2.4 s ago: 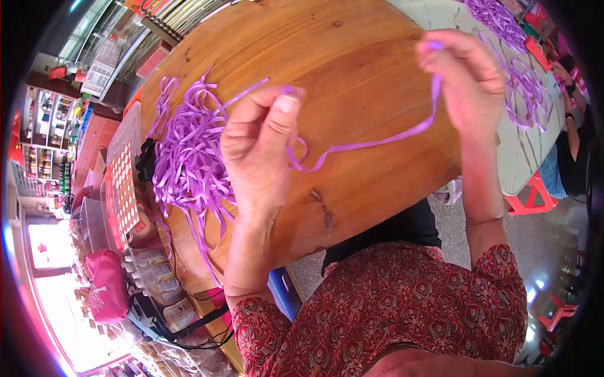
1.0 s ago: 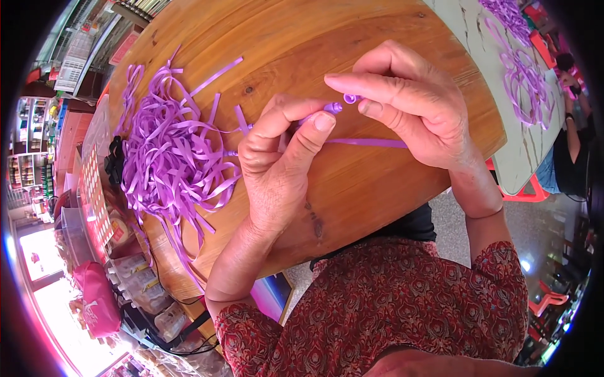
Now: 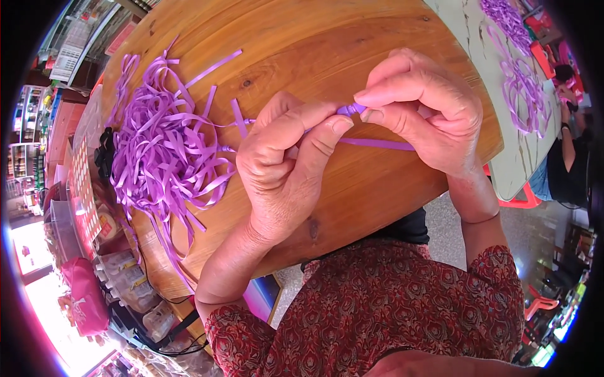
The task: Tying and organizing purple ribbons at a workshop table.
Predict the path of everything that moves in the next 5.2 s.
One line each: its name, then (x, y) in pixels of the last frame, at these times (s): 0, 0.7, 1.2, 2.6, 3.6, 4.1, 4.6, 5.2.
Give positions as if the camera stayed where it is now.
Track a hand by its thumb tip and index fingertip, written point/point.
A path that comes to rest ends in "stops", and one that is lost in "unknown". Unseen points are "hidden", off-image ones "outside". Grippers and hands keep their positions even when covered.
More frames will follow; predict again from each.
purple ribbon with clasp: (368, 142) (368, 144) (371, 143) (370, 142) (372, 141) (371, 140) (370, 140) (359, 131)
left hand: (341, 123)/(341, 107) (344, 127)/(346, 117) (350, 133)/(349, 123) (347, 130)/(346, 114) (344, 136)/(344, 126) (340, 133)/(343, 117) (343, 136)/(345, 128) (348, 138)/(353, 130)
right hand: (365, 116)/(362, 100) (369, 122)/(365, 108) (372, 135)/(368, 115) (369, 127)/(360, 103) (368, 133)/(358, 101) (365, 120)/(355, 101) (366, 137)/(362, 115) (368, 141)/(362, 120)

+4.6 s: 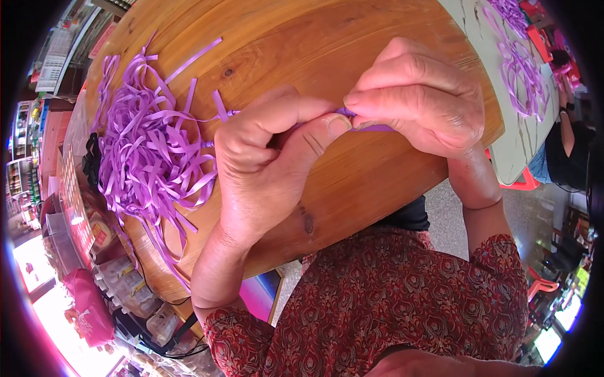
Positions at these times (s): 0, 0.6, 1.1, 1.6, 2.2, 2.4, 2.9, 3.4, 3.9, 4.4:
purple ribbon with clasp: (366, 127) (353, 118) (366, 125) (358, 122) (339, 127) (333, 130) (346, 133) (357, 132) stops
left hand: (335, 124)/(336, 115) (341, 126)/(346, 116) (338, 115)/(335, 107) (334, 118)/(330, 100) (296, 93)/(292, 84) (287, 83)/(288, 79) (303, 93)/(303, 81) (317, 105)/(319, 87) (321, 106)/(322, 90) (328, 108)/(328, 94)
right hand: (361, 124)/(355, 100) (363, 129)/(356, 105) (361, 116)/(335, 75) (361, 118)/(340, 69) (363, 102)/(346, 89) (366, 121)/(354, 113) (359, 101)/(354, 94) (354, 92)/(344, 76) (355, 96)/(345, 81) (354, 96)/(346, 84)

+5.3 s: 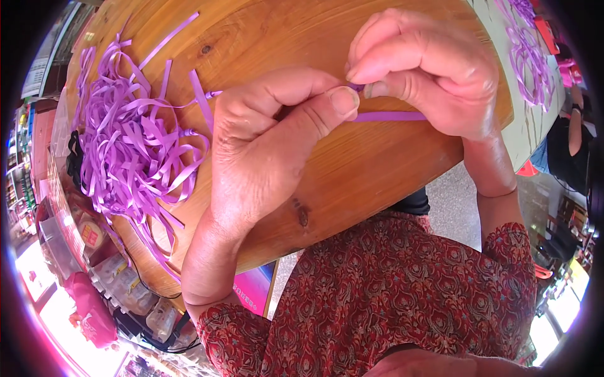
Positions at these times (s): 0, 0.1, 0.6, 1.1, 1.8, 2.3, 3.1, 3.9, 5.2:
purple ribbon with clasp: (373, 117) (371, 117) (373, 119) (375, 118) (372, 117) (370, 117) (379, 123) (373, 128) (376, 136)
left hand: (347, 99)/(351, 96) (346, 94)/(352, 89) (338, 91)/(351, 88) (339, 92)/(349, 101) (333, 93)/(350, 90) (342, 101)/(354, 93) (358, 107)/(353, 90) (347, 100)/(344, 82) (353, 110)/(354, 90)
right hand: (368, 92)/(354, 79) (364, 89)/(352, 72) (369, 83)/(355, 62) (372, 86)/(359, 68) (377, 88)/(367, 72) (375, 99)/(370, 79) (378, 97)/(370, 77) (371, 84)/(362, 71) (378, 106)/(370, 80)

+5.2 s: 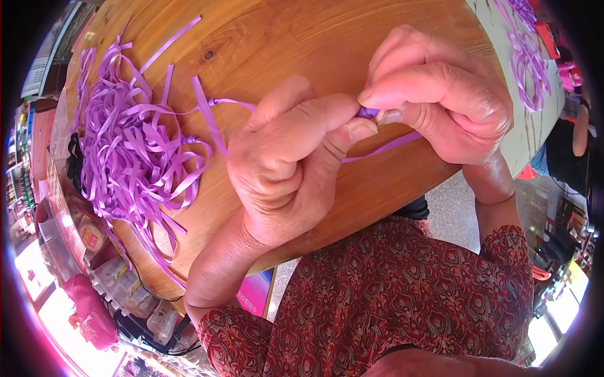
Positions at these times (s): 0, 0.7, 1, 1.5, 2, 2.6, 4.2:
purple ribbon with clasp: (379, 150) (376, 161) (376, 161) (390, 165) (421, 193) (399, 194) (562, 70)
left hand: (356, 123)/(358, 103) (350, 116)/(347, 95) (346, 113)/(342, 92) (344, 159)/(355, 130) (337, 197)/(357, 169) (353, 132)/(344, 100) (293, 99)/(295, 94)
right hand: (382, 120)/(375, 94) (378, 118)/(364, 65) (374, 121)/(362, 75) (375, 153)/(379, 128) (385, 183)/(392, 175) (389, 99)/(375, 117) (501, 23)/(499, 16)

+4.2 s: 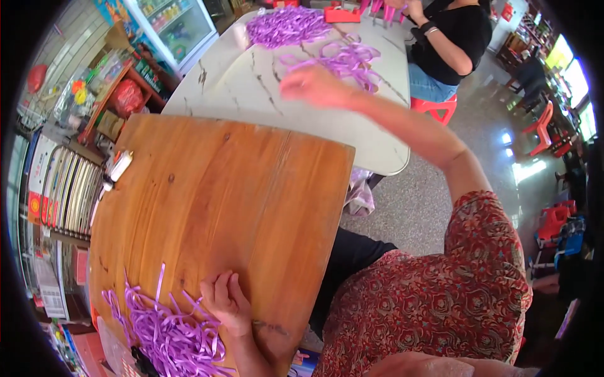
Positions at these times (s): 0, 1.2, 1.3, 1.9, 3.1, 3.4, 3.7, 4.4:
purple ribbon with clasp: (196, 303) (196, 303) (196, 303) (196, 303) (196, 303) (196, 303) (197, 304) (184, 246)
left hand: (232, 277)/(229, 275) (247, 277)/(242, 275) (247, 277)/(241, 275) (248, 276)/(242, 274) (268, 274)/(261, 268) (300, 285)/(293, 283) (316, 285)/(304, 287) (295, 279)/(285, 280)
right hand: (285, 96)/(284, 89) (198, 264)/(199, 256) (198, 264)/(199, 257) (198, 264)/(199, 257) (197, 235)/(193, 235) (204, 277)/(196, 279) (199, 300)/(192, 298) (188, 212)/(184, 215)

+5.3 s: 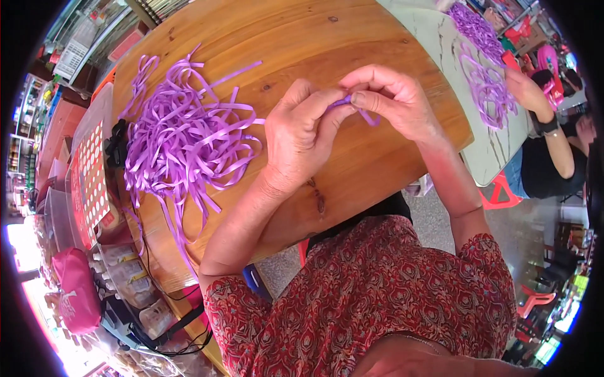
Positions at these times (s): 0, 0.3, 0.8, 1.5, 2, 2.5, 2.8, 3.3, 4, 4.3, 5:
purple ribbon with clasp: (345, 100) (342, 91) (346, 94) (299, 93) (307, 94) (307, 94) (307, 94) (307, 94) hidden hidden hidden
purple ribbon with clasp: hidden hidden (466, 78) (466, 78) (466, 78) (454, 76) (454, 70) (407, 103) (402, 113) (430, 116) (411, 116)
left hand: (343, 107)/(342, 96) (328, 98)/(326, 89) (329, 104)/(335, 70) (336, 116)/(339, 95) (350, 134)/(355, 115) (356, 138)/(363, 122) (357, 136)/(364, 119) (354, 109)/(351, 83) (322, 93)/(326, 72) (342, 106)/(345, 74) (344, 110)/(346, 87)
right hand: (354, 97)/(342, 84) (387, 97)/(378, 91) (373, 127)/(369, 120) (445, 97)/(452, 91) (443, 99)/(445, 97) (396, 46)/(397, 40) (393, 48)/(392, 48) (365, 100)/(359, 99) (374, 106)/(360, 106) (391, 97)/(374, 88) (366, 93)/(356, 77)

